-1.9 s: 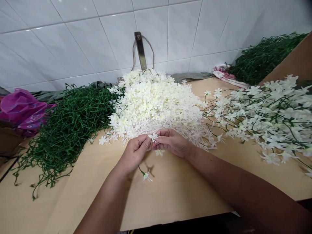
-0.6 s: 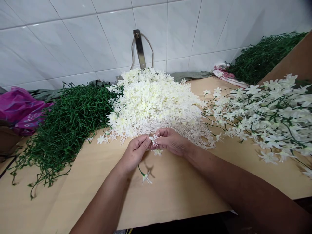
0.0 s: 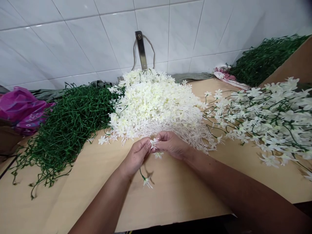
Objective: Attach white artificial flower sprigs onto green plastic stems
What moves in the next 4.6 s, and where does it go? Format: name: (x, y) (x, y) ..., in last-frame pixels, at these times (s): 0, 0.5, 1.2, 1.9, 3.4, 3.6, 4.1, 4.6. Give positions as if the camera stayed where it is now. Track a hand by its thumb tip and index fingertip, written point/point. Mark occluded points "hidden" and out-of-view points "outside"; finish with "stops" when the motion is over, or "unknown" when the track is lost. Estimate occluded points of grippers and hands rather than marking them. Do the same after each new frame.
green stem with white flowers: (144, 173) (148, 161) hidden hidden hidden hidden hidden hidden
small white artificial flower: hidden hidden hidden hidden hidden hidden (154, 119) (159, 123)
left hand: (155, 142)/(151, 151) (153, 138)/(150, 148) (147, 135)/(149, 139) (145, 133)/(148, 136) (155, 118)/(152, 120) (155, 116)/(154, 117) (153, 121)/(152, 117) (156, 126)/(156, 128)
right hand: (153, 147)/(158, 144) (149, 142)/(156, 140) (196, 129)/(194, 128) (172, 120)/(171, 121) (170, 120)/(169, 122) (171, 120)/(170, 121) (168, 125)/(164, 125) (159, 127)/(160, 125)

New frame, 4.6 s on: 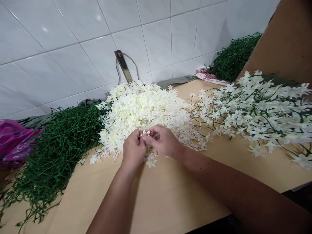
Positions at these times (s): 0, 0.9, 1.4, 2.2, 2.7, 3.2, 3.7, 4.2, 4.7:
small white artificial flower: (146, 133) (144, 135) (137, 137) (140, 135) (141, 137) (147, 137) (142, 137) (146, 136) (139, 138)
left hand: (144, 136)/(144, 139) (143, 136)/(145, 139) (138, 134)/(138, 143) (142, 134)/(141, 141) (146, 136)/(141, 145) (147, 133)/(145, 144) (144, 134)/(141, 141) (148, 134)/(146, 142) (141, 135)/(137, 140)

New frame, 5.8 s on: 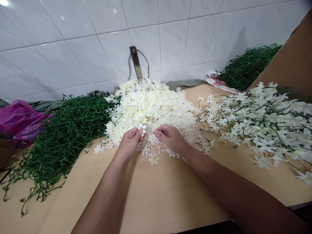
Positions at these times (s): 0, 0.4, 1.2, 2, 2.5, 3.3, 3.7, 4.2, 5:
small white artificial flower: (143, 131) (148, 133) (147, 132) (153, 136) (150, 131) (141, 132) (136, 132) (137, 131) (149, 135)
left hand: (145, 128)/(143, 138) (152, 135)/(153, 130) (150, 133)/(150, 136) (153, 132)/(148, 142) (153, 131)/(152, 132) (147, 131)/(150, 130) (136, 127)/(135, 133) (141, 126)/(140, 128) (156, 137)/(157, 133)

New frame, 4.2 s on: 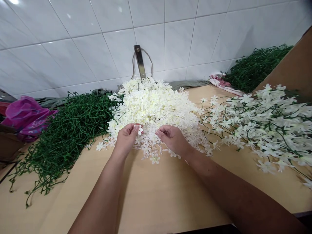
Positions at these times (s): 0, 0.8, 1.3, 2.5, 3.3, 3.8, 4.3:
small white artificial flower: (139, 130) (151, 134) hidden (150, 132) (148, 131) hidden hidden
left hand: (143, 125)/(142, 127) (157, 137)/(159, 132) (151, 131)/(145, 140) (153, 129)/(152, 138) (147, 128)/(148, 135) (143, 129)/(145, 130) (141, 128)/(140, 135)
right hand: (156, 132)/(158, 137) (153, 136)/(156, 136) (157, 131)/(158, 134) (157, 130)/(156, 130) (156, 132)/(155, 131) (157, 133)/(156, 132) (156, 133)/(156, 135)

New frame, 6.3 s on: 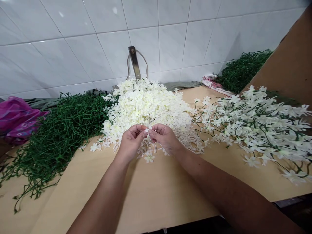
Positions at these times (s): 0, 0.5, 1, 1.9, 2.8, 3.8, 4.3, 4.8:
green plastic stem: hidden hidden hidden hidden (137, 161) (136, 164) (132, 163) (131, 163)
small white artificial flower: (148, 132) hidden hidden hidden (148, 140) (145, 143) (143, 144) (142, 149)
left hand: (151, 130)/(147, 130) (155, 147)/(156, 147) (136, 133)/(139, 131) (88, 96)/(93, 98) (144, 139)/(141, 150) (146, 143)/(141, 152) (142, 141)/(138, 151) (141, 140)/(137, 151)
right hand: (148, 131)/(151, 132) (157, 123)/(160, 126) (156, 124)/(160, 128) (152, 130)/(155, 133) (149, 138)/(152, 142) (143, 144)/(149, 145) (145, 144)/(146, 146) (144, 149)/(144, 146)

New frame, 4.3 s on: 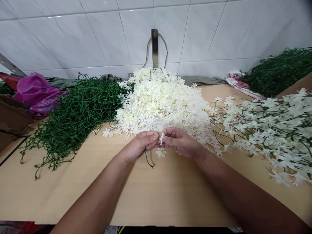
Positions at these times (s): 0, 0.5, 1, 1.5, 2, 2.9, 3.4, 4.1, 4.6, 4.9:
green plastic stem: (146, 156) (145, 155) (138, 146) (137, 148) (149, 143) (149, 143) (148, 149) (153, 152) stops
small white artificial flower: (161, 138) (159, 143) (156, 186) (152, 169) (160, 141) (161, 133) (159, 134) (159, 134) (162, 133) (165, 131)
left hand: (159, 135)/(153, 144) (158, 134)/(152, 144) (149, 125)/(144, 136) (149, 128)/(145, 137) (160, 144)/(155, 144) (160, 136)/(156, 134) (160, 132)/(157, 133) (161, 133)/(157, 135) (161, 134)/(158, 138) (157, 130)/(154, 140)
right hand: (163, 139)/(163, 140) (161, 144)/(160, 140) (156, 171)/(154, 159) (154, 174)/(159, 173) (158, 147)/(168, 148) (161, 138)/(162, 136) (162, 137)/(162, 137) (160, 136)/(161, 129) (162, 131)/(165, 133) (165, 129)/(167, 130)

